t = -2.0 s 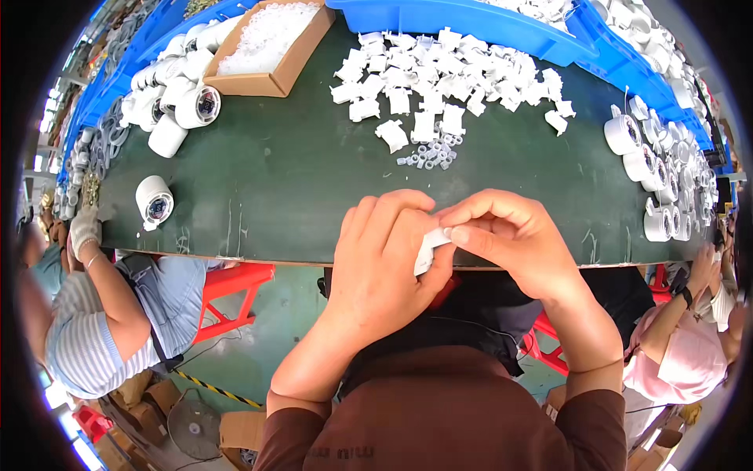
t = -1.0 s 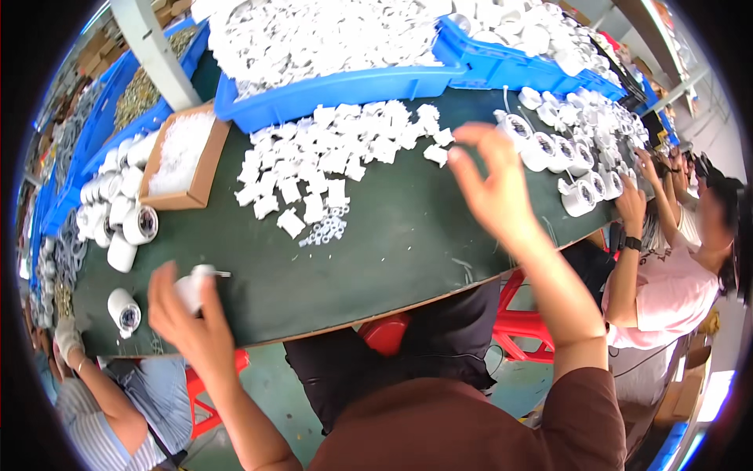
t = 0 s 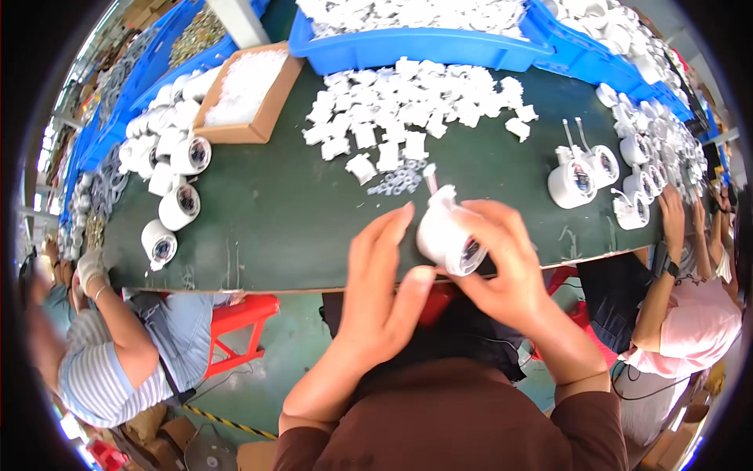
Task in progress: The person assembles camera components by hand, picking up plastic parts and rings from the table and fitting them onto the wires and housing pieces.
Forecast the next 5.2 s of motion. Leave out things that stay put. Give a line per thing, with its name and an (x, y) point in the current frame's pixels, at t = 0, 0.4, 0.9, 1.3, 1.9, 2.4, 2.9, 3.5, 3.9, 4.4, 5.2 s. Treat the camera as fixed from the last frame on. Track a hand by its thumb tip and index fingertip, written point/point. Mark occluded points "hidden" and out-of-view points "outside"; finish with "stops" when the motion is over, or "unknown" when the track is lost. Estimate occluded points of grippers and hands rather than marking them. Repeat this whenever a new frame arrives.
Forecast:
white camera housing with wire: (451, 238) (424, 245) (429, 247) (414, 256) (412, 263) (418, 242) (432, 233) (419, 252) (416, 252) (430, 252) (429, 241)
small white plastic bracket: hidden hidden hidden (439, 141) (482, 167) (445, 227) (442, 223) (437, 233) (434, 236) (449, 234) (435, 224)
small translucent ring: hidden hidden hidden hidden hidden hidden hidden hidden (449, 174) (473, 197) (442, 206)
left hand: (421, 270)/(407, 219) (437, 246)/(431, 208) (423, 234)/(425, 219) (425, 239)/(426, 234) (413, 245)/(416, 239) (427, 228)/(430, 193) (441, 237)/(437, 199) (429, 244)/(426, 217) (428, 247)/(433, 221) (440, 248)/(447, 216) (439, 227)/(442, 206)
right hand: (452, 262)/(455, 214) (438, 253)/(434, 208) (444, 230)/(440, 222) (468, 153)/(448, 143) (487, 181)/(485, 164) (446, 251)/(439, 204) (442, 246)/(448, 201) (461, 242)/(459, 227) (460, 176)/(460, 167) (481, 200)/(474, 186) (451, 211)/(445, 206)

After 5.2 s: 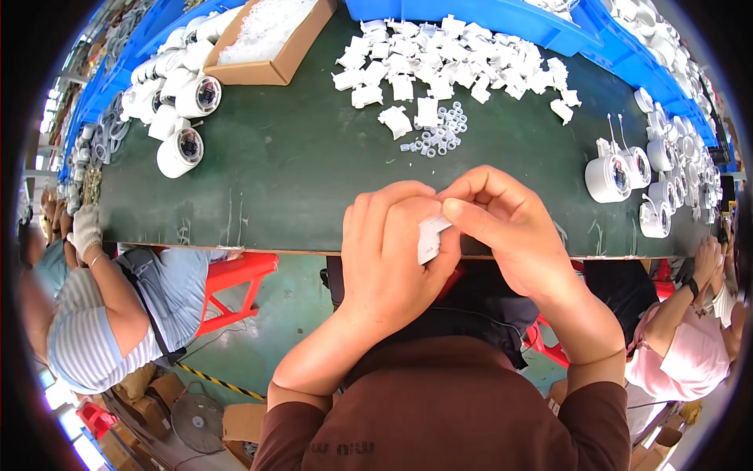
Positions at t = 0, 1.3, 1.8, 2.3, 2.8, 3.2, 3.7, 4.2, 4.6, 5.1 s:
white camera housing with wire: (429, 241) (151, 195) stops
white camera housing with wire: (607, 178) (390, 239) (342, 272) (341, 267) (338, 274) (339, 272) (331, 275) (326, 265) (335, 263) (329, 271)
small white plastic bracket: hidden hidden hidden hidden (379, 107) (365, 111) (414, 126) (367, 245) (359, 242) (358, 242)
left hand: (440, 227)/(442, 206) (372, 259)/(351, 212) (357, 257)/(358, 233) (359, 247)/(358, 235) (359, 249)/(359, 237) (361, 247)/(361, 235) (354, 246)/(356, 236) (350, 246)/(345, 205) (351, 258)/(346, 214) (360, 255)/(348, 229)
right hand: (451, 211)/(446, 206) (403, 267)/(419, 204) (386, 241)/(379, 225) (383, 244)/(381, 238) (385, 122)/(388, 103) (371, 120)/(358, 100) (419, 146)/(405, 116) (375, 264)/(356, 219) (367, 264)/(356, 220) (379, 239)/(367, 229)

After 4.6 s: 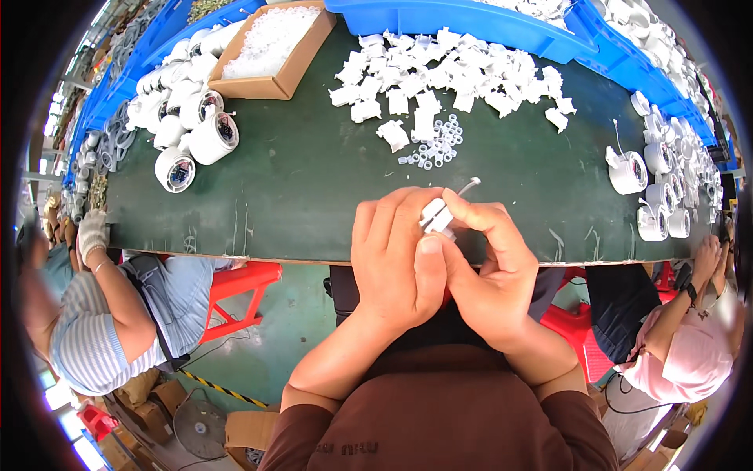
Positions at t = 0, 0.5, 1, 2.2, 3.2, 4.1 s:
white camera housing with wire: (433, 233) (423, 241) (430, 239) (440, 240) (219, 132) (210, 143)
white camera housing with wire: (627, 172) (627, 172) (627, 172) (627, 172) (626, 171) (438, 235)
small translucent ring: hidden hidden (453, 119) (449, 208) hidden hidden
left hand: (434, 234)/(433, 190) (438, 234)/(433, 205) (445, 223)/(445, 203) (447, 228)/(444, 208) (236, 128)/(225, 112) (449, 239)/(448, 193)
right hand: (440, 244)/(443, 198) (459, 221)/(449, 209) (463, 124)/(454, 112) (459, 213)/(455, 208) (612, 176)/(639, 154) (481, 211)/(469, 198)

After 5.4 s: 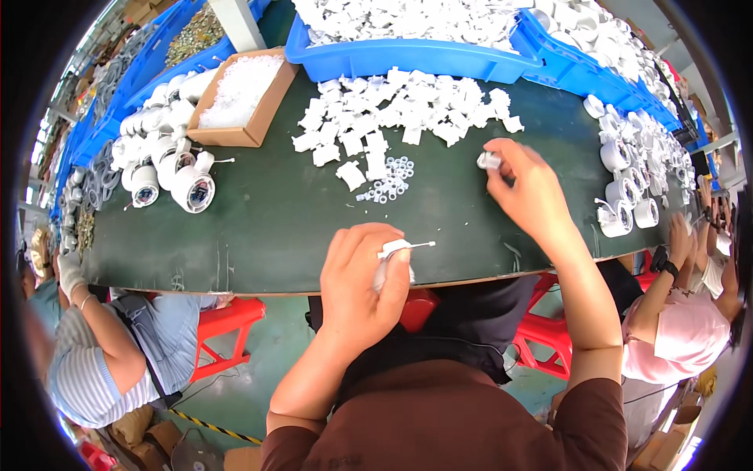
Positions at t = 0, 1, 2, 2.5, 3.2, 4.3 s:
white camera housing with wire: (389, 272) (374, 263) (386, 255) (389, 261) (403, 259) (370, 277)
small white plastic bracket: (488, 161) (400, 247) (394, 240) (398, 243) (412, 240) (393, 255)
small translucent ring: hidden hidden hidden (425, 163) (427, 237) hidden
left hand: (402, 255)/(402, 245) (384, 253)/(389, 220) (400, 256)/(397, 226) (399, 257)/(399, 228) (409, 253)/(406, 229) (390, 263)/(384, 252)
right hand: (502, 168)/(493, 148) (404, 269)/(397, 225) (398, 263)/(404, 234) (432, 171)/(429, 162) (436, 241)/(428, 233) (413, 246)/(405, 243)

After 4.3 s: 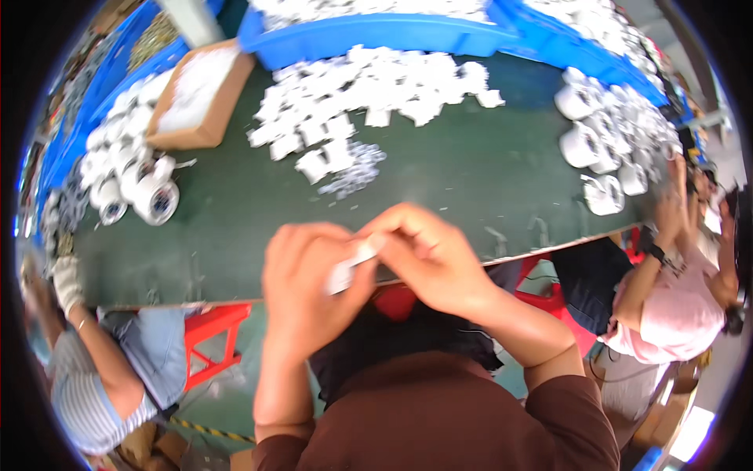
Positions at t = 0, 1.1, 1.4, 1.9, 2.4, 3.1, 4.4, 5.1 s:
white camera housing with wire: (344, 273) (174, 194) stops
white camera housing with wire: (581, 146) (403, 230) (394, 256) (377, 259) (372, 257) (384, 282) (365, 259) (363, 258)
small white plastic bracket: hidden (487, 100) (487, 100) (487, 100) (495, 91) (400, 228) (359, 256) (345, 258)
left hand: (363, 258)/(354, 247) (413, 247)/(381, 196) (400, 251)/(398, 218) (387, 242)/(387, 230) (379, 235)/(379, 222) (394, 256)/(394, 238) (360, 258)/(362, 225) (364, 259)/(361, 227)
right hand: (386, 238)/(376, 235) (412, 264)/(417, 198) (416, 234)/(411, 212) (405, 241)/(401, 232) (502, 109)/(493, 88) (411, 236)/(392, 203) (379, 269)/(376, 227) (378, 269)/(372, 227)

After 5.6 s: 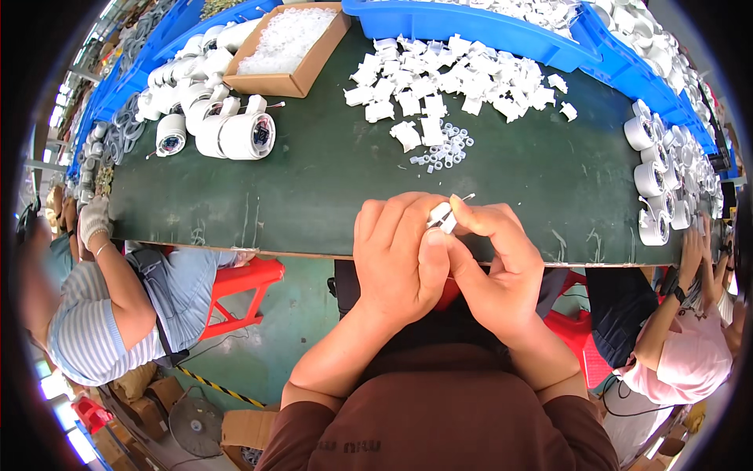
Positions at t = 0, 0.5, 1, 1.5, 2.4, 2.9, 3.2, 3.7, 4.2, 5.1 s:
white camera housing with wire: (437, 233) (434, 238) (424, 248) (439, 238) (443, 242) (437, 244) (306, 168) (217, 138) (233, 122) (233, 122)
white camera housing with wire: (649, 179) (649, 179) (649, 179) (649, 179) (649, 179) (649, 179) (649, 179) (634, 163) (560, 141) (560, 141)
white camera housing with wire: hidden hidden hidden hidden hidden hidden (676, 205) (654, 196) (613, 175) (613, 175)
white camera housing with wire: (654, 226) (654, 226) (654, 226) (654, 226) (654, 226) (654, 226) (654, 226) (640, 214) (600, 213) (600, 213)
white camera housing with wire: (640, 132) (640, 132) (640, 132) (640, 132) (640, 132) (640, 132) (640, 132) (640, 132) (640, 132) (609, 143)
white camera housing with wire: hidden hidden hidden hidden hidden hidden (661, 154) (661, 154) (637, 117) (634, 182)
small white plastic bracket: (447, 221) (438, 224) (430, 215) (456, 215) (450, 225) (461, 224) hidden hidden hidden hidden
small translucent ring: hidden hidden hidden (465, 138) (451, 213) hidden hidden hidden hidden hidden
left hand: (445, 232)/(442, 204) (438, 232)/(442, 208) (434, 233)/(425, 208) (445, 227)/(450, 202) (449, 235)/(451, 215) (442, 235)/(443, 220) (312, 167)/(304, 132) (228, 122)/(205, 102) (355, 187)/(334, 143) (362, 185)/(357, 159)
right hand: (448, 245)/(452, 205) (442, 248)/(453, 209) (447, 233)/(449, 218) (475, 146)/(475, 134) (460, 220)/(456, 213) (461, 217)/(450, 211) (532, 208)/(538, 193) (641, 160)/(645, 148) (614, 110)/(629, 106) (602, 152)/(617, 128)

